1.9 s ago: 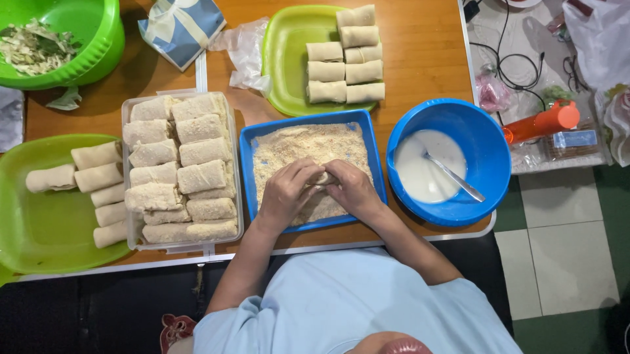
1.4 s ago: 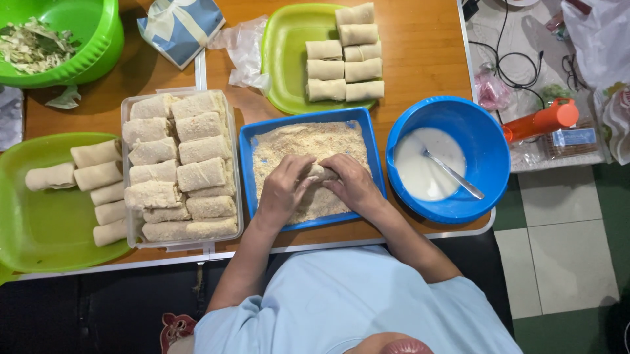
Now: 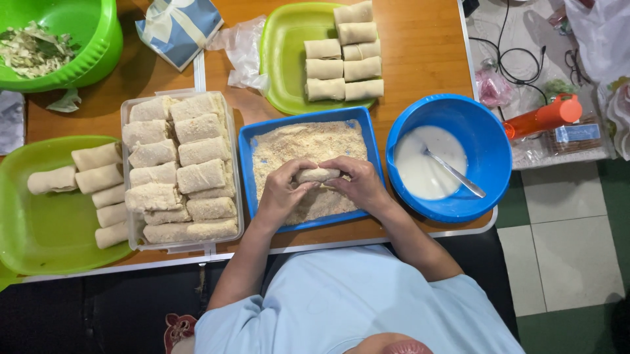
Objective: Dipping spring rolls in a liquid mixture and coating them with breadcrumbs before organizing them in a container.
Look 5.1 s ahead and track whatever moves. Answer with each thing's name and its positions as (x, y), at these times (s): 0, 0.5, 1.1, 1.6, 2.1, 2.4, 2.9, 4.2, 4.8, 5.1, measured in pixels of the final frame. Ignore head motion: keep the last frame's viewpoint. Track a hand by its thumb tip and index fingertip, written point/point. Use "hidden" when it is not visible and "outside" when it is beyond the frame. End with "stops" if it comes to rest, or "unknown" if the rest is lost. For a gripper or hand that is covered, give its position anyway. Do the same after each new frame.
breadcrumb-coated spring roll: (318, 175) (316, 172) (314, 173) (310, 173) (311, 173) (310, 172) (240, 191) (230, 218) stops
left hand: (317, 186)/(315, 166) (316, 182)/(313, 164) (315, 183)/(312, 164) (316, 181)/(310, 164) (313, 180)/(309, 164) (313, 181)/(309, 162) (241, 198)/(232, 182) (231, 198)/(213, 183) (327, 188)/(340, 153) (324, 180)/(327, 146)
right hand: (327, 182)/(321, 164) (328, 177)/(326, 152) (336, 171)/(339, 165) (347, 168)/(343, 159) (346, 171)/(349, 169) (347, 171)/(343, 167) (346, 178)/(343, 171) (343, 183)/(347, 180) (337, 183)/(333, 153) (332, 189)/(328, 155)

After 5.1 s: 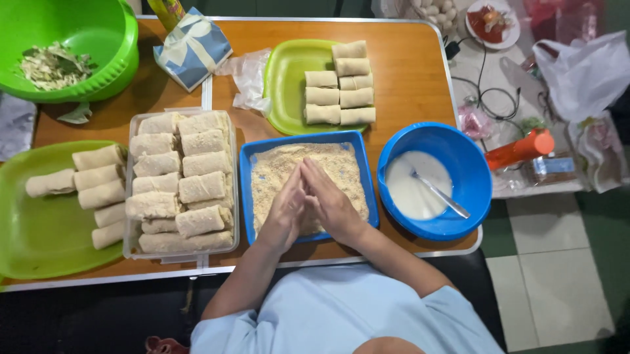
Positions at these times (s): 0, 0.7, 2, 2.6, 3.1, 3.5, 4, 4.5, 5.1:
left hand: (296, 188)/(303, 162) (302, 201)/(310, 167) (315, 210)/(324, 196) (310, 205)/(316, 194) (298, 199)/(308, 187) (297, 202)/(298, 204) (299, 193)/(305, 196) (314, 200)/(310, 196) (314, 198)/(311, 195)
right hand: (306, 201)/(302, 168) (305, 203)/(304, 167) (315, 201)/(316, 192) (318, 195)/(310, 183) (329, 192)/(319, 187) (333, 198)/(332, 201) (322, 191)/(326, 195) (321, 192)/(319, 188) (328, 192)/(320, 183)

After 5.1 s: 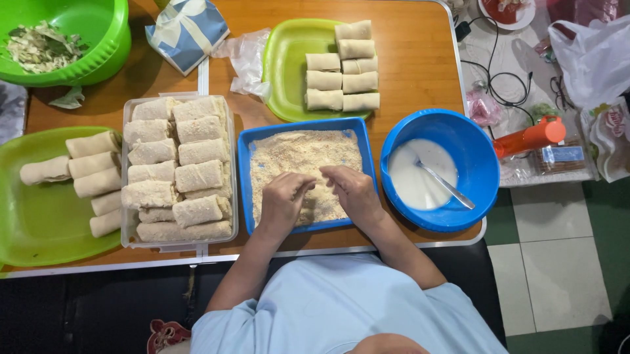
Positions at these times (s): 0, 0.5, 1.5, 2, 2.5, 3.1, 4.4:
left hand: (316, 185)/(313, 182) (310, 183)/(314, 168) (308, 187)/(306, 190) (309, 176)/(306, 184) (321, 192)/(306, 193) (304, 185)/(315, 177) (314, 186)/(316, 173)
right hand: (331, 179)/(323, 170) (337, 172)/(324, 160) (333, 178)/(329, 171) (326, 181)/(332, 179) (327, 184)/(334, 183) (326, 184)/(340, 183) (325, 185)/(342, 185)

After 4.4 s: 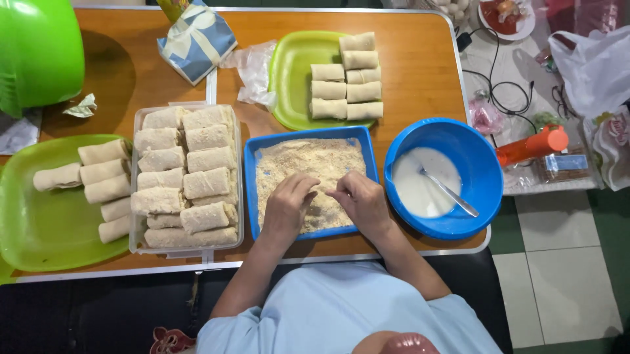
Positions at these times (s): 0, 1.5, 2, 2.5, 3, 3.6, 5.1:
left hand: (315, 192)/(318, 179) (319, 191)/(320, 179) (310, 192)/(308, 192) (313, 193)/(318, 181) stops
right hand: (326, 191)/(343, 191) (331, 184)/(333, 179) (333, 189)/(337, 189) (324, 187)/(331, 184) (330, 185)/(327, 180) (322, 191)/(328, 187) (324, 194)/(334, 194)

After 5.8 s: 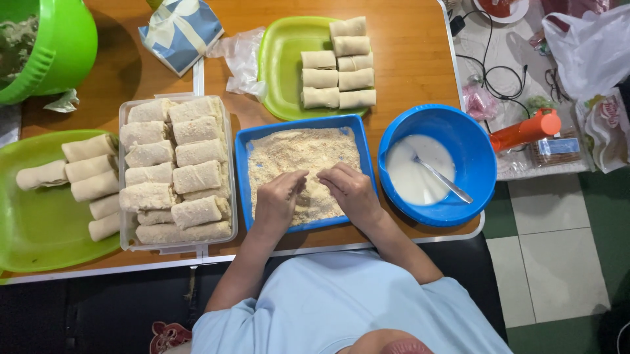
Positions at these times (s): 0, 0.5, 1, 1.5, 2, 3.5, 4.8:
left hand: (305, 182)/(307, 173) (307, 189)/(299, 146) (299, 185)/(296, 147) (302, 189)/(299, 150) (299, 187)/(299, 153) (281, 185)/(292, 152) (344, 183)/(321, 125)
right hand: (323, 180)/(321, 174) (308, 200)/(293, 167) (309, 204)/(308, 157) (315, 192)/(317, 153) (304, 209)/(301, 166) (312, 192)/(318, 152) (312, 165)/(325, 119)

